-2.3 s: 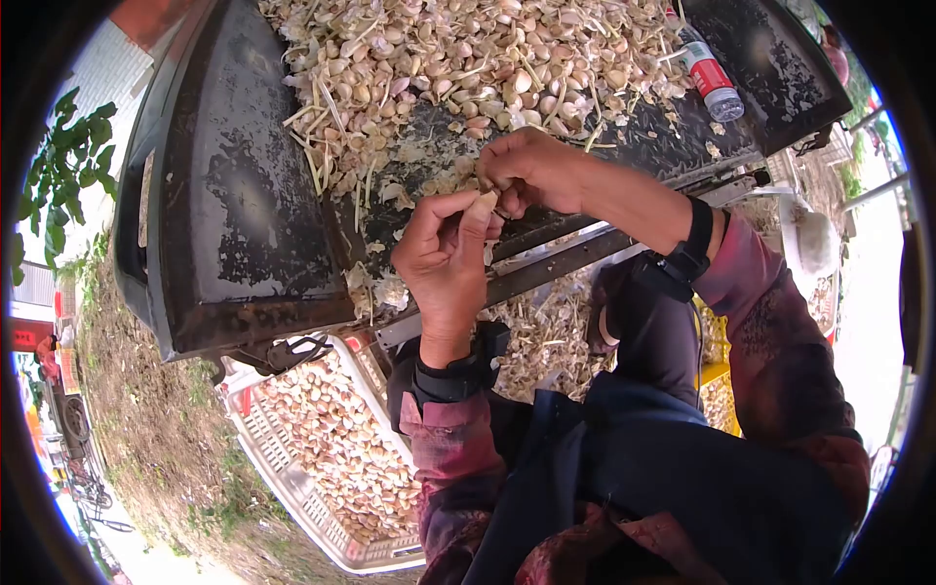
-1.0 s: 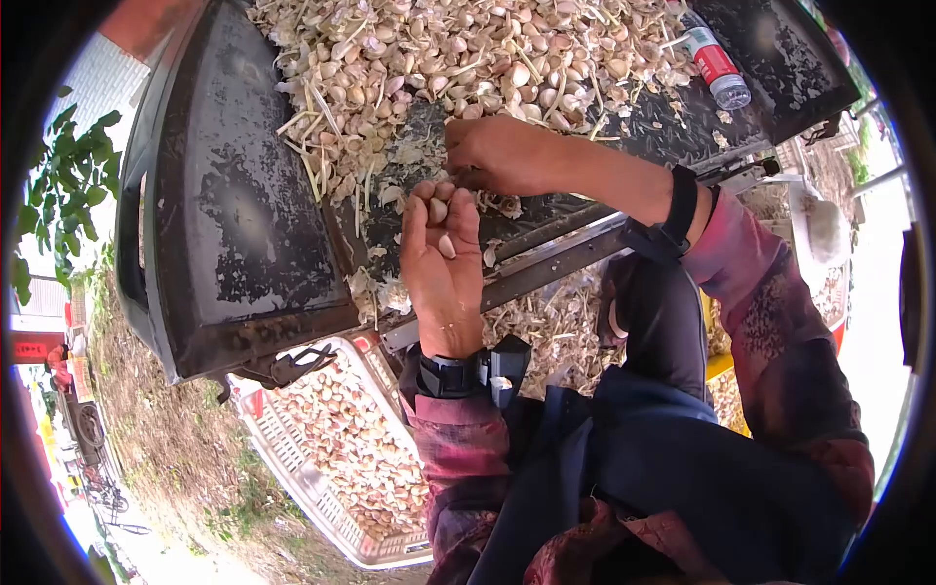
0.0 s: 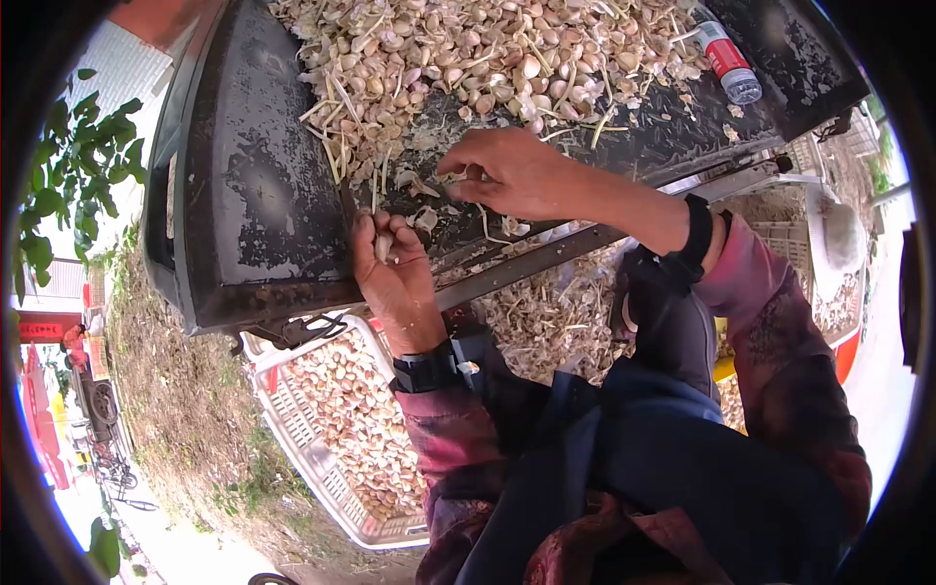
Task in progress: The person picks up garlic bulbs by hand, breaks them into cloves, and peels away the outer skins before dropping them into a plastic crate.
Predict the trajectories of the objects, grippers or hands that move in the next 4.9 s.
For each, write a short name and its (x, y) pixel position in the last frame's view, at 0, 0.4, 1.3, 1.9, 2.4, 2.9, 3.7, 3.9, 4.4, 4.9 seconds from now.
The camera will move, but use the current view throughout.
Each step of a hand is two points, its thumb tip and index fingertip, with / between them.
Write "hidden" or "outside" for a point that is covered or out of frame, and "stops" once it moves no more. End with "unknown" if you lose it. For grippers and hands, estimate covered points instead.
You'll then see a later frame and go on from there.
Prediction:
handful of garlic cloves: (383, 244) (405, 207) (462, 195) (517, 184) (493, 184) (488, 177) (487, 187) (468, 176) (468, 180) (448, 176)
left hand: (358, 215)/(366, 209) (401, 200)/(402, 193) (437, 161)/(453, 161) (517, 155)/(521, 162) (476, 144)/(486, 138) (475, 139)/(485, 134) (479, 147)/(481, 137) (439, 146)/(459, 138) (444, 143)/(457, 141) (414, 148)/(434, 150)
right hand: (454, 192)/(450, 172) (428, 196)/(431, 191) (530, 150)/(532, 140) (527, 148)/(526, 157) (552, 143)/(550, 144) (521, 123)/(511, 98) (496, 138)/(499, 142) (507, 111)/(502, 98) (482, 115)/(475, 105) (456, 93)/(437, 83)

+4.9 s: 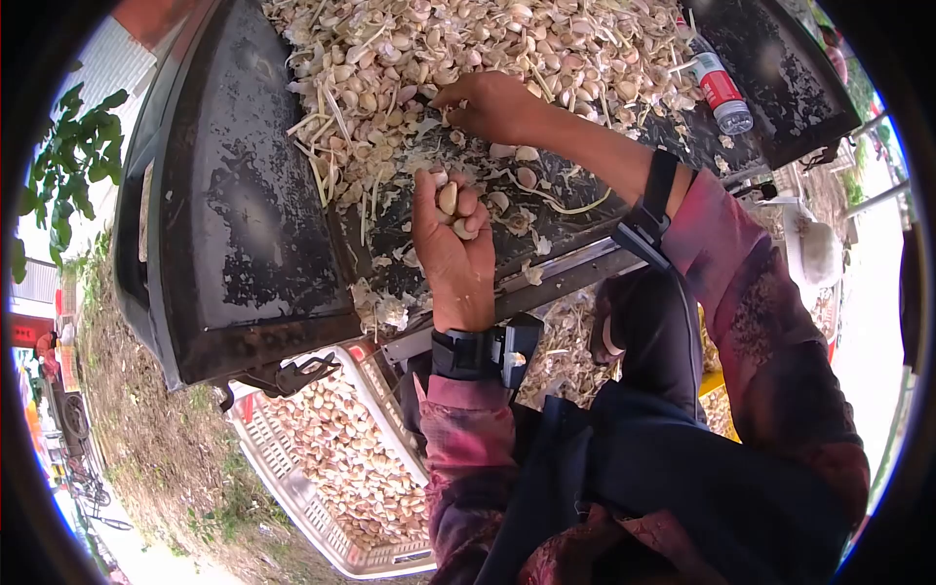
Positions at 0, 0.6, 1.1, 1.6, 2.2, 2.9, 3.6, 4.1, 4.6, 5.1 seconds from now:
handful of garlic cloves: (452, 206) (458, 208) (456, 248) hidden hidden hidden hidden hidden hidden hidden
handful of garlic cloves: hidden hidden hidden hidden (538, 223) (481, 189) (462, 181) (494, 174) (515, 171) (492, 173)
left hand: (417, 174)/(438, 177) (425, 180)/(444, 169) (419, 217)/(438, 203) (318, 466)/(316, 460) (571, 219)/(557, 197) (468, 149)/(476, 144) (464, 154)/(460, 147) (503, 155)/(502, 152) (529, 171)/(521, 169) (504, 166)/(501, 170)
right hand: (457, 116)/(437, 103) (454, 132)/(448, 128) (501, 124)/(495, 120) (496, 152)/(491, 138) (562, 207)/(549, 219) (510, 114)/(505, 108) (487, 142)/(481, 129) (485, 157)/(506, 164) (517, 153)/(519, 161) (492, 139)/(498, 157)

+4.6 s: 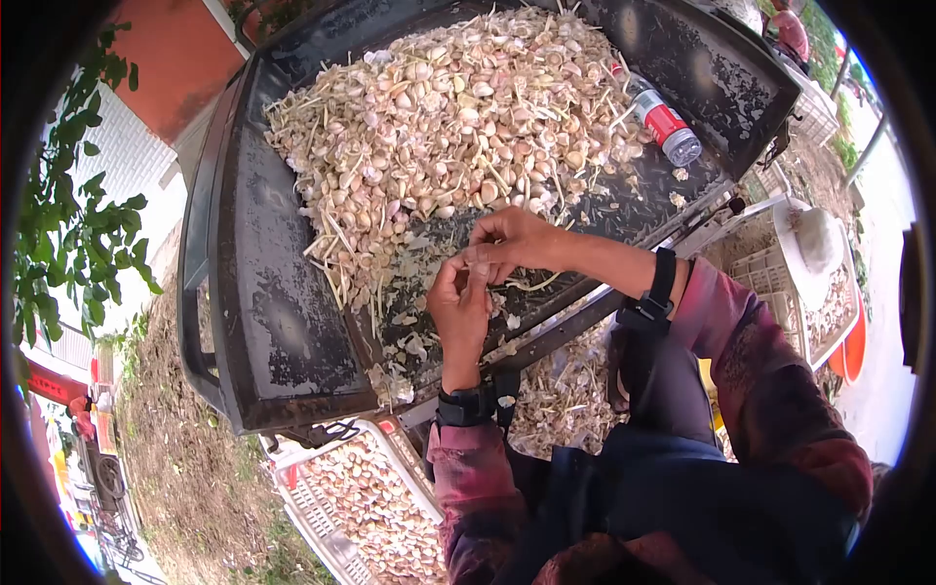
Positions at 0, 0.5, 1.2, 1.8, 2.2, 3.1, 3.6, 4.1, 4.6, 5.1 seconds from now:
handful of garlic cloves: (474, 266) (454, 273) (441, 279) (445, 263) (448, 280) (461, 348) hidden hidden hidden hidden
left hand: (484, 264)/(480, 263) (461, 266)/(461, 269) (422, 270)/(437, 262) (455, 255)/(441, 233) (462, 263)/(432, 223) (453, 349)/(471, 321) (527, 572)/(548, 536) (557, 569)/(547, 516) (682, 558)/(700, 528) (812, 520)/(822, 492)
right hand: (470, 254)/(477, 257) (448, 247)/(458, 258) (479, 208)/(477, 188) (453, 225)/(452, 228) (440, 230)/(434, 241) (476, 201)/(470, 201) (469, 224)/(466, 215) (462, 228)/(464, 217) (477, 245)/(480, 253) (531, 266)/(531, 277)

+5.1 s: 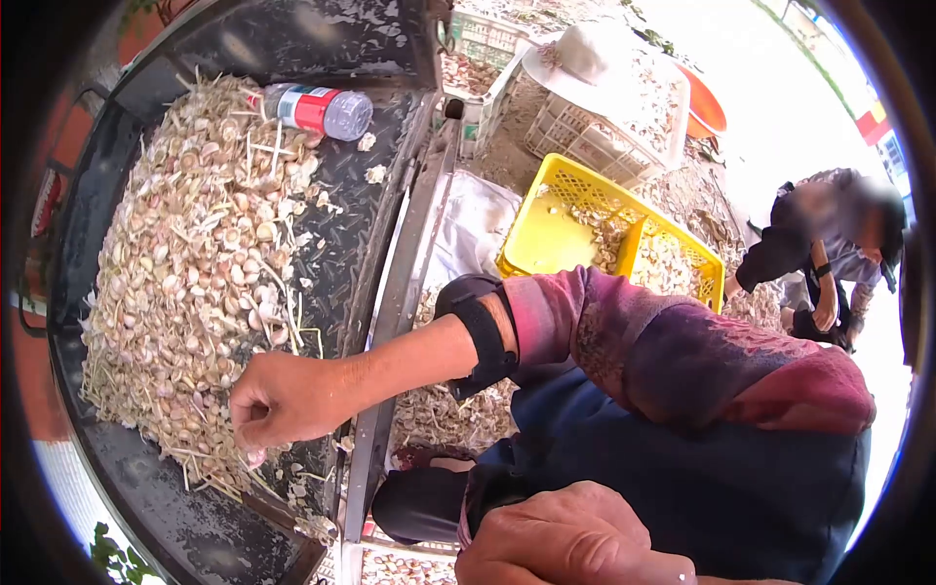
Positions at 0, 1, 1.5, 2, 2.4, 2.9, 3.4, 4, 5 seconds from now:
handful of garlic cloves: hidden (292, 422) (251, 423) (266, 446) (268, 425) (271, 427) (303, 504) hidden (534, 269)
left hand: outside (286, 393)/(285, 393) (234, 432)/(247, 418) (238, 446)/(243, 434) (239, 420)/(245, 410) (242, 430)/(243, 408) (285, 560)/(276, 452) unknown
right hand: (250, 440)/(263, 442) (290, 385)/(296, 395) (235, 373)/(266, 379) (260, 356)/(255, 344) (260, 362)/(256, 354) (244, 406)/(243, 401) (252, 312)/(264, 331) (329, 363)/(338, 384) (420, 246)/(419, 263)

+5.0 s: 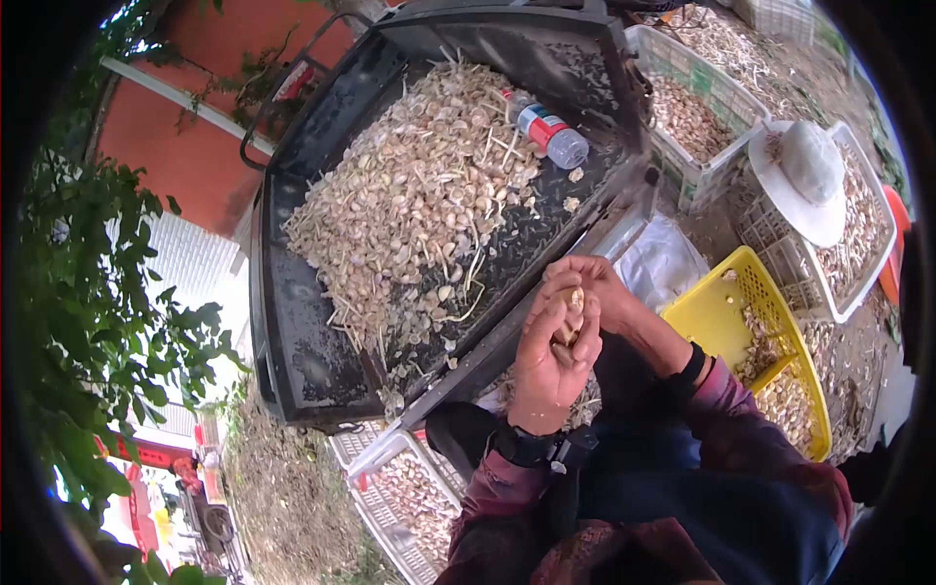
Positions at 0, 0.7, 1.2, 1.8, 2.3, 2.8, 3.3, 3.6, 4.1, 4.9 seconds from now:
left hand: (553, 301)/(573, 280) (387, 489)/(385, 490) (405, 505)/(405, 508) (409, 515)/(406, 517) (379, 393)/(361, 377) (375, 333)/(374, 328) (366, 332)/(375, 332) (370, 331)/(382, 326) (363, 334)/(372, 323) (314, 444)/(318, 446)
right hand: (555, 273)/(550, 283) (437, 307)/(440, 312) (395, 319)/(402, 321) (409, 300)/(412, 291) (364, 355)/(377, 358) (357, 291)/(372, 300) (403, 283)/(402, 279) (410, 286)/(410, 280) (366, 315)/(367, 314) (400, 277)/(397, 273)

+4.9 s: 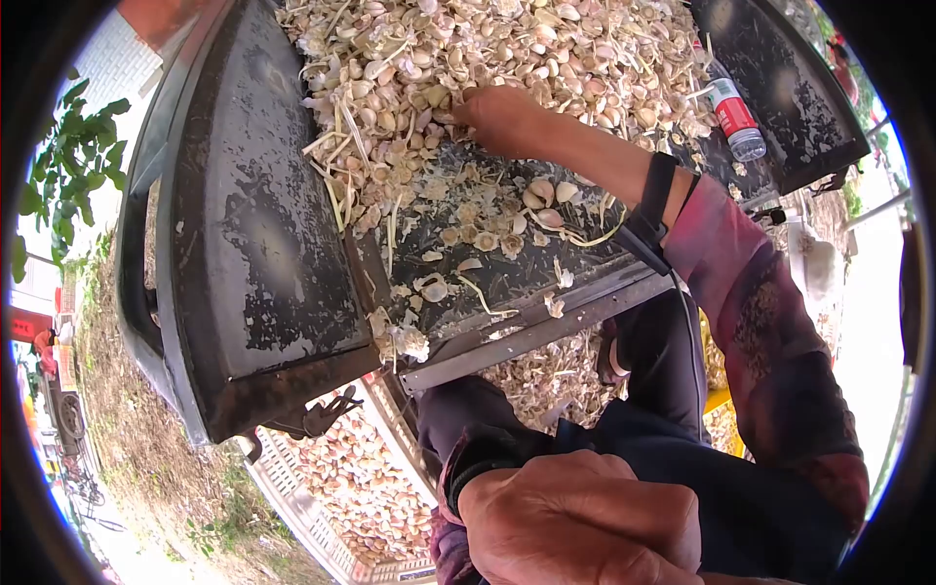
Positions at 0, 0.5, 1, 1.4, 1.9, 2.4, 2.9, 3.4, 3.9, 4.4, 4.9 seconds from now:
handful of garlic cloves: (475, 232) (477, 257) (494, 194) (540, 270) (535, 280) (529, 290) (550, 244) (508, 233) (489, 245) (489, 249) (518, 234)
garlic clove: hidden hidden hidden (577, 193) (564, 195) (652, 163) (673, 226) (629, 268) hidden hidden hidden
left hand: outside (454, 215)/(471, 209) (497, 188)/(484, 177) (517, 257)/(550, 244) outside/(721, 552) (490, 259)/(524, 244) (560, 220)/(569, 232) (474, 203)/(505, 215) (448, 204)/(479, 198) (450, 207)/(480, 196) (537, 209)/(523, 195)
right hand: (480, 132)/(473, 122) (485, 134)/(486, 134) (498, 161)/(503, 179) (534, 132)/(534, 141) (545, 196)/(546, 187) (554, 156)/(541, 160) (568, 247)/(569, 227) (543, 274)/(544, 262) (531, 138)/(527, 123) (512, 156)/(494, 135) (530, 190)/(526, 195)

